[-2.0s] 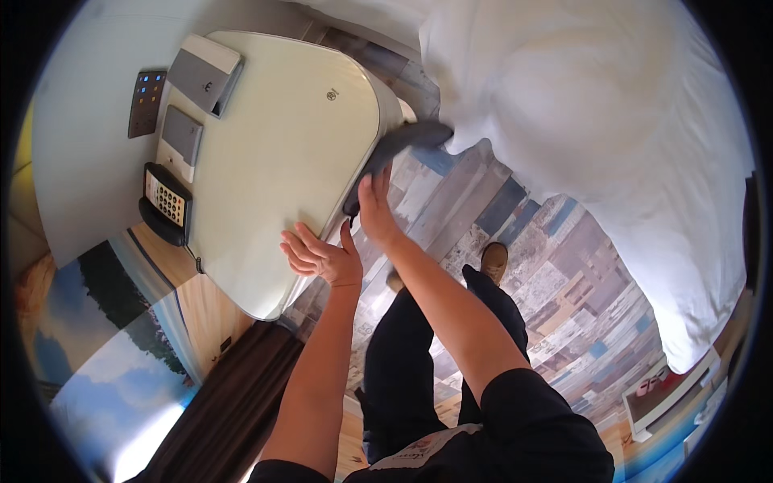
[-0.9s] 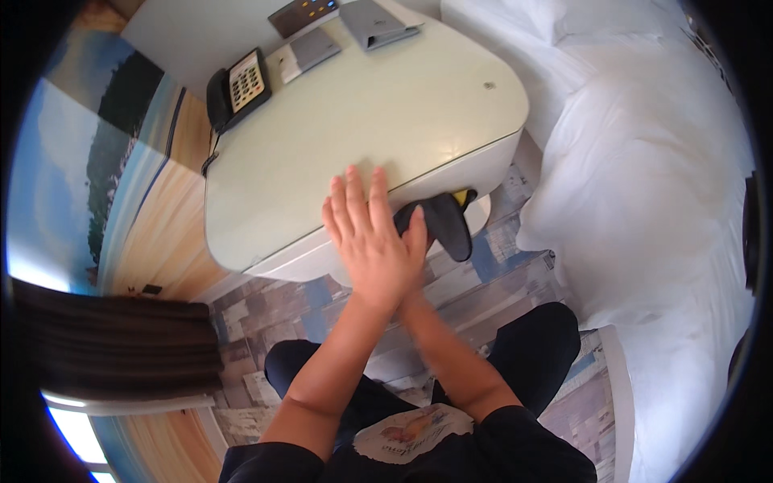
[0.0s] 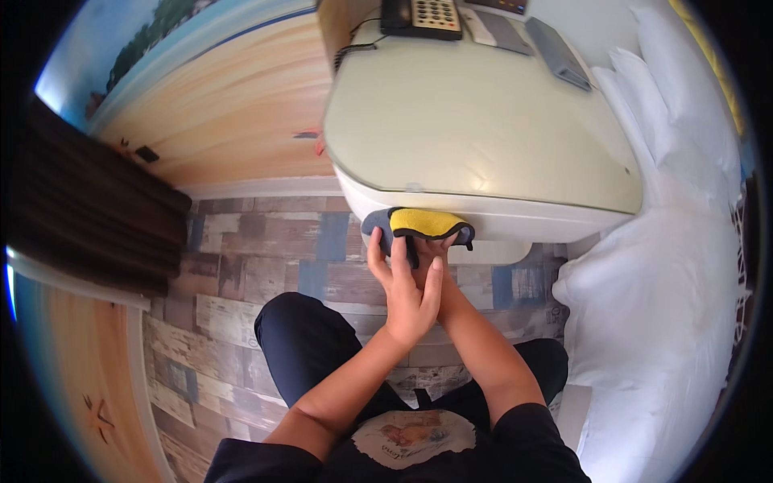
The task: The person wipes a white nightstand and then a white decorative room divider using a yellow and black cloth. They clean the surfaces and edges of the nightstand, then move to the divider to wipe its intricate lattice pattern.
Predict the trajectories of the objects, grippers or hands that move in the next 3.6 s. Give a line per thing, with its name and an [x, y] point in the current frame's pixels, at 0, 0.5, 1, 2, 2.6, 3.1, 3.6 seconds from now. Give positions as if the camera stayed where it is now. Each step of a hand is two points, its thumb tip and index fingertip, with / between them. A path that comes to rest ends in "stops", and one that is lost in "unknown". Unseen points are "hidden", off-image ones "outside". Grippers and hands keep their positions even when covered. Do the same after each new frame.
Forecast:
yellow and black cloth: [417, 226] [394, 208] [359, 175] [415, 240] [478, 239] [480, 322] [547, 316]
white nightstand drawer: [469, 231] [469, 231] [469, 231] [469, 231] [458, 232] [485, 281] [518, 284]
left hand: [433, 264]/[397, 233] [401, 222]/[363, 191] [347, 171]/[352, 154] [401, 237]/[416, 227] [366, 227]/[414, 215] [455, 349]/[475, 327] [465, 331]/[485, 325]
right hand: [387, 256]/[391, 229] [405, 260]/[406, 223] [365, 237]/[355, 207] [427, 271]/[431, 242] [444, 243]/[485, 223] [467, 335]/[495, 315] [535, 327]/[552, 307]

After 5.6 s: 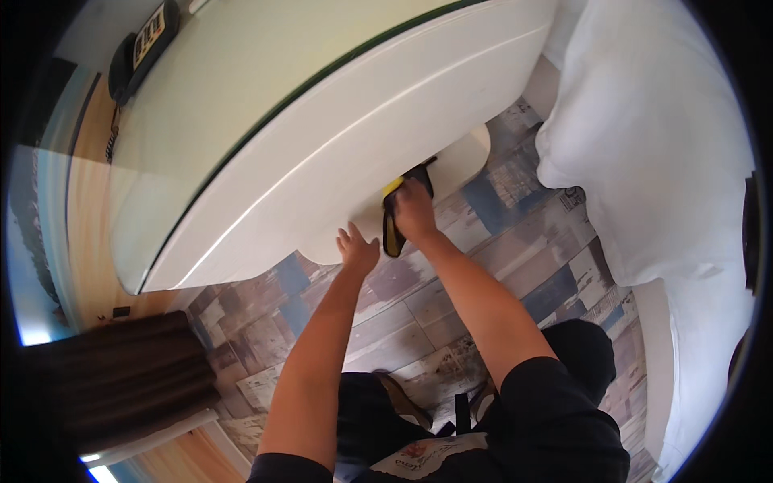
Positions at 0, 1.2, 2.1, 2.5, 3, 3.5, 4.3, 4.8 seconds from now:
yellow and black cloth: [401, 203] hidden [475, 142] [410, 206] [354, 243] [315, 241] [378, 245] [434, 346]
left hand: [380, 237]/[348, 222] [304, 244]/[289, 245] [386, 237]/[375, 210] [366, 225]/[353, 209] [322, 242]/[307, 261] [311, 235]/[309, 240] [380, 236]/[375, 244] [445, 281]/[435, 292]
right hand: [395, 199]/[397, 191] [299, 257]/[292, 240] [466, 133]/[492, 123] [401, 197]/[440, 198] [349, 232]/[384, 238] [336, 272]/[329, 256] [351, 243]/[361, 242] [455, 282]/[418, 297]

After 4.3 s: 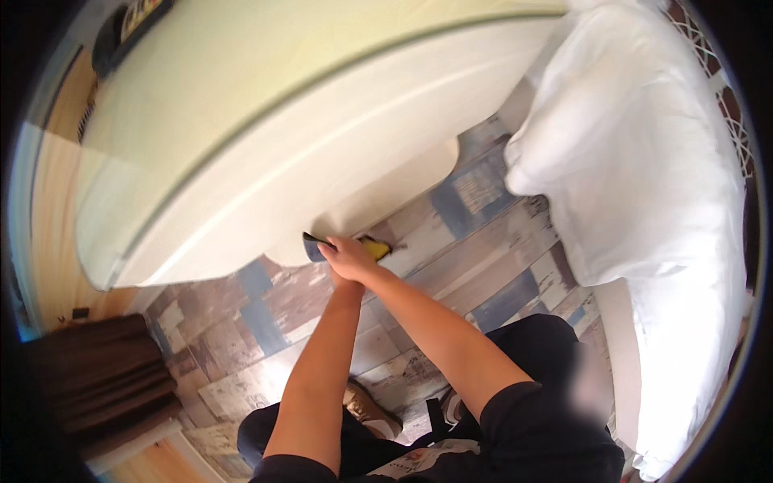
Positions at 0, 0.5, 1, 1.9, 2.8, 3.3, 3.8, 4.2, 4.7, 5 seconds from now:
yellow and black cloth: [344, 248] [414, 345] hidden hidden hidden hidden hidden hidden hidden hidden
left hand: [346, 238]/[340, 246] [425, 281]/[411, 293] unknown
right hand: [319, 244]/[327, 244] [439, 280]/[400, 296] unknown

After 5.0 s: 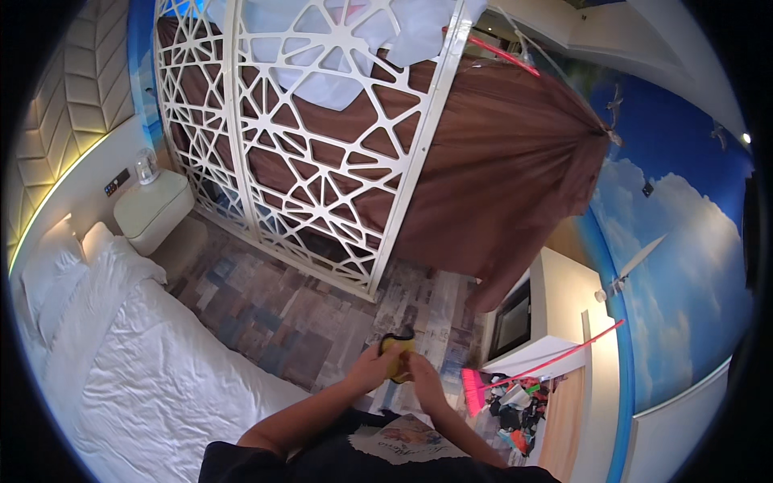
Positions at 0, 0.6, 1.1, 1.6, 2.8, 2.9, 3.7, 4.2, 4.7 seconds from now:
yellow and black cloth: [396, 355] [412, 221] [440, 112] [438, 130] [443, 118] [447, 111] [418, 124] [391, 107] [394, 125]
left hand: [397, 345]/[402, 346] [395, 240]/[394, 230] [419, 122]/[414, 115] [430, 144]/[418, 133] [436, 145]/[422, 124] [436, 140]/[423, 116] [409, 136]/[396, 119] [389, 116]/[371, 97] [393, 141]/[375, 130]
right hand: [415, 360]/[405, 354] [435, 220]/[423, 218] [440, 121]/[449, 109] [428, 135]/[444, 121] [427, 133]/[447, 117] [427, 127]/[451, 110] [404, 140]/[408, 127] [383, 132]/[389, 120] [381, 139]/[388, 125]

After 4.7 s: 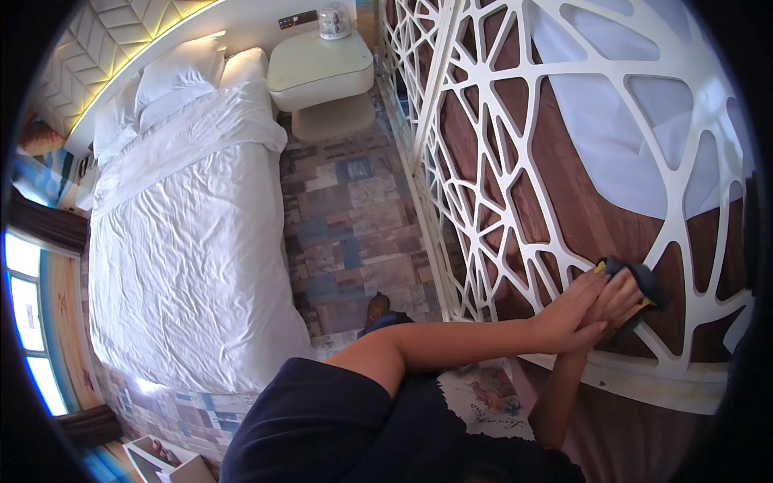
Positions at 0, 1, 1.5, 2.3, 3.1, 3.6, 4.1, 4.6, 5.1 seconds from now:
yellow and black cloth: [628, 285] [555, 242] [554, 292] [582, 318] [568, 300] [539, 264] [526, 173] [527, 155] [524, 149]
left hand: [598, 322]/[604, 273] [543, 247]/[537, 221] [543, 286]/[544, 289] [562, 334]/[562, 315] [542, 275]/[548, 276] [514, 215]/[526, 211] [498, 154]/[507, 149] [501, 139]/[513, 136] [485, 127]/[498, 126]
right hand: [598, 279]/[624, 274] [545, 215]/[552, 213] [532, 291]/[539, 286] [551, 310]/[578, 295] [532, 290]/[557, 287] [505, 246]/[524, 259] [499, 175]/[518, 172] [506, 166]/[524, 156] [502, 151]/[520, 141]

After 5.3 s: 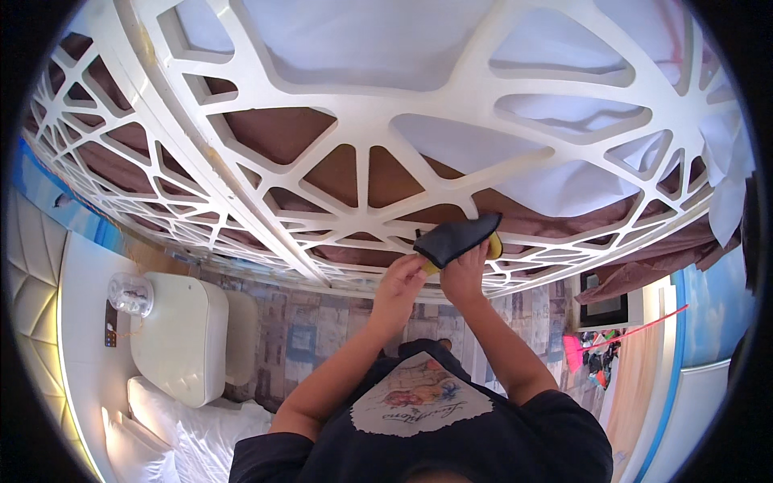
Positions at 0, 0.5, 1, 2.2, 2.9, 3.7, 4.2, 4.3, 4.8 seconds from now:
yellow and black cloth: [459, 239] [429, 235] [411, 230] [326, 181] [361, 192] [325, 207] [318, 157] [336, 138] [346, 152]
left hand: [421, 275]/[424, 260] [394, 269]/[397, 252] [392, 271]/[389, 243] [368, 218]/[359, 181] [353, 245]/[354, 209] [303, 251]/[303, 236] [315, 197]/[303, 152] [336, 175]/[326, 130] [347, 171]/[338, 145]
right hand: [441, 261]/[443, 241] [420, 261]/[421, 231] [379, 258]/[396, 226] [330, 199]/[341, 177] [359, 185]/[382, 178] [315, 226]/[318, 198] [312, 210]/[318, 183] [325, 197]/[331, 167] [349, 221]/[345, 181]

